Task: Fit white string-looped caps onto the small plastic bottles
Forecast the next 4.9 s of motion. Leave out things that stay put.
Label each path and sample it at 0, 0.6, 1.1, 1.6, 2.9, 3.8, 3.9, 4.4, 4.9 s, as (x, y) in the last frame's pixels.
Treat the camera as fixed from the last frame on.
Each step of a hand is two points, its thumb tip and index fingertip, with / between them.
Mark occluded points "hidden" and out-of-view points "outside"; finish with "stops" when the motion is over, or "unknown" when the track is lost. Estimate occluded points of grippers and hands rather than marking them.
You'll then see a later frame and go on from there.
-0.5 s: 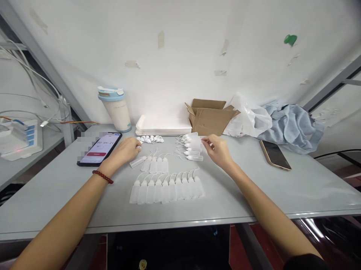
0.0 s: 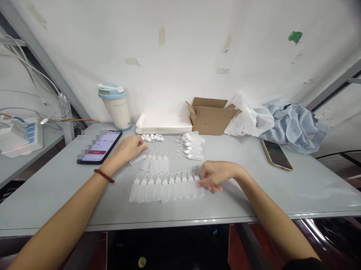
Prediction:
small translucent plastic bottle: (200, 187) (200, 176) (186, 162) (185, 163) (185, 162) (185, 160) stops
white string-looped cap: (146, 145) (165, 152) (177, 160) stops
left hand: (148, 145)/(143, 149) (169, 152)/(164, 153) (179, 162)/(178, 162) (179, 160)/(178, 163) (179, 161)/(177, 164) (181, 165)/(179, 165) (181, 163)/(179, 164) (179, 160)/(176, 168) (180, 160)/(175, 171)
right hand: (200, 187)/(213, 189) (200, 179)/(211, 182) (187, 168)/(186, 172) (186, 163)/(192, 174) (182, 161)/(185, 164) (184, 155)/(191, 165) (184, 155)/(189, 164) (186, 156)/(184, 159) (186, 156)/(184, 161)

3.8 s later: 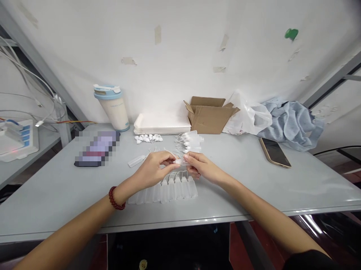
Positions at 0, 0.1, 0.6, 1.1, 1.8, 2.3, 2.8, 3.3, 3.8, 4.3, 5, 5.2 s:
small translucent plastic bottle: (184, 160) (185, 160) (184, 158) (184, 159) (185, 160) (185, 160) (184, 160) (198, 144) (197, 150) (197, 149) (193, 151) (193, 151)
white string-looped cap: (178, 161) (178, 160) (177, 158) (177, 160) (178, 163) (178, 160) (178, 160) (190, 145) (189, 150) (189, 149) (186, 151) (186, 151)
white string-looped cap: hidden hidden hidden hidden hidden hidden hidden hidden (139, 143) (141, 143) (142, 141) (146, 141)
left hand: (180, 165)/(178, 165) (181, 163)/(178, 164) (178, 160)/(175, 168) (179, 160)/(174, 171) (181, 166)/(173, 172) (180, 160)/(175, 171) (181, 161)/(177, 168) (147, 139)/(149, 139) (139, 144)/(141, 142) (141, 144)/(142, 143) (144, 142)/(145, 141) (147, 142)/(147, 141)
right hand: (183, 155)/(191, 165) (183, 155)/(188, 164) (185, 156)/(183, 159) (185, 156)/(183, 161) (187, 154)/(193, 164) (184, 162)/(180, 160) (183, 159)/(180, 166) (196, 144)/(195, 141) (196, 152)/(195, 149) (197, 151)/(195, 149) (199, 146)/(198, 145) (198, 148)/(200, 151)

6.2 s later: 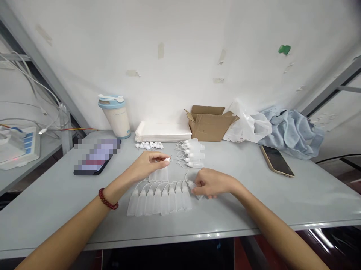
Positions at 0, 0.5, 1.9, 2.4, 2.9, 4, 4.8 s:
small translucent plastic bottle: (196, 191) (185, 176) (182, 173) stops
white string-looped cap: (168, 160) (178, 168) (175, 172) stops
left hand: (170, 162)/(170, 159) (179, 171)/(180, 168) (179, 171)/(176, 176) (181, 170)/(178, 174) (180, 172)/(178, 183) (180, 165)/(175, 182) (182, 169)/(178, 183)
right hand: (197, 192)/(207, 194) (188, 182)/(197, 183) (186, 174)/(181, 174) (184, 167)/(182, 175) (185, 167)/(182, 176) (183, 174)/(181, 169) (184, 174)/(180, 170)

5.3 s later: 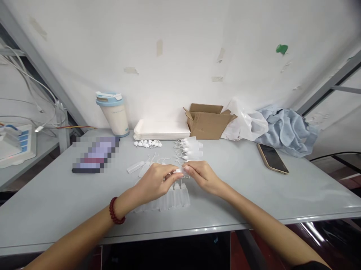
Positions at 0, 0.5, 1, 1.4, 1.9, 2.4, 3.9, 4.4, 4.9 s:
small translucent plastic bottle: (185, 170) (185, 169) (183, 169) (184, 168) (188, 161) (200, 150) (195, 149) stops
small translucent plastic bottle: (185, 196) (185, 196) (185, 196) (185, 196) (185, 196) (185, 196) (185, 196) (187, 194) (187, 176)
white string-looped cap: (178, 171) (178, 169) (176, 168) (177, 168) (180, 162) (191, 150) (188, 150) stops
white string-looped cap: hidden hidden hidden hidden hidden (142, 146) (150, 150) (157, 154) (168, 164)
left hand: (181, 173)/(173, 185) (182, 170)/(180, 179) (180, 165)/(171, 181) (180, 168)/(172, 181) (180, 166)/(170, 177) (145, 146)/(145, 145) (152, 151)/(153, 147) (158, 155)/(160, 152) (169, 165)/(170, 164)
right hand: (185, 166)/(188, 179) (186, 163)/(183, 172) (185, 168)/(180, 168) (184, 164)/(189, 175) (187, 160)/(185, 163) (198, 152)/(197, 149) (184, 191)/(200, 197) (188, 195)/(200, 202) (186, 179)/(195, 184)

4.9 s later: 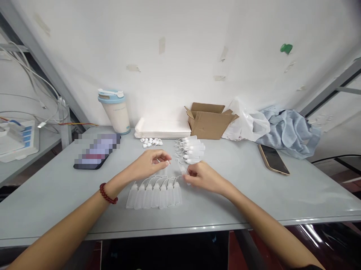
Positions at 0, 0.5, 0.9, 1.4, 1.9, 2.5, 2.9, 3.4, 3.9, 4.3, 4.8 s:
small translucent plastic bottle: (187, 175) (182, 169) (182, 168) (183, 168) (185, 168) (186, 168) (184, 166) stops
white string-looped cap: (168, 162) (173, 165) (175, 166) (176, 167) stops
left hand: (169, 163)/(171, 162) (175, 168)/(178, 165) (176, 168)/(178, 165) (178, 168)/(178, 168) (179, 166)/(180, 168) (180, 171)/(178, 171) (180, 166)/(174, 177) (180, 169)/(178, 169) (179, 167)/(177, 175) (180, 165)/(179, 173) (179, 166)/(175, 177)
right hand: (186, 177)/(195, 183) (182, 173)/(186, 181) (181, 169)/(190, 179) (183, 165)/(182, 167) (184, 160)/(189, 167) (186, 159)/(187, 166) (182, 163)/(184, 166) (184, 160)/(188, 168) (186, 160)/(191, 169) (184, 162)/(188, 171) (185, 159)/(193, 171)

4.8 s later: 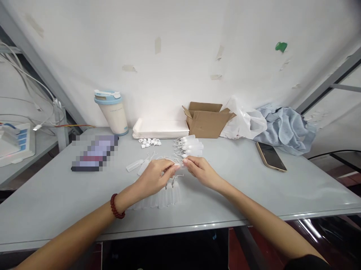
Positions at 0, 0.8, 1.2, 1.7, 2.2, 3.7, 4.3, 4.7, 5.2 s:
small translucent plastic bottle: (183, 165) (184, 168) (183, 169) (184, 159) (192, 164) (192, 158) stops
small translucent plastic bottle: (177, 194) (177, 194) (177, 194) (177, 194) (177, 194) (181, 179) (180, 172) (180, 170) (180, 168)
white string-looped cap: (177, 166) (178, 168) (177, 169) (178, 159) (185, 163) (187, 160) hidden hidden hidden
white string-looped cap: hidden hidden hidden hidden (140, 143) (168, 160) (175, 163) stops
left hand: (178, 166)/(174, 177) (180, 169)/(173, 181) (177, 172)/(178, 177) (170, 155)/(170, 165) (140, 144)/(144, 142) (170, 161)/(168, 158) (178, 166)/(174, 162) stops
right hand: (183, 159)/(192, 171) (182, 161)/(194, 172) (181, 161)/(184, 176) (186, 155)/(191, 169) (192, 165)/(189, 164) (178, 178)/(188, 181) (178, 173)/(185, 174) (178, 172)/(181, 173) (178, 166)/(179, 175)

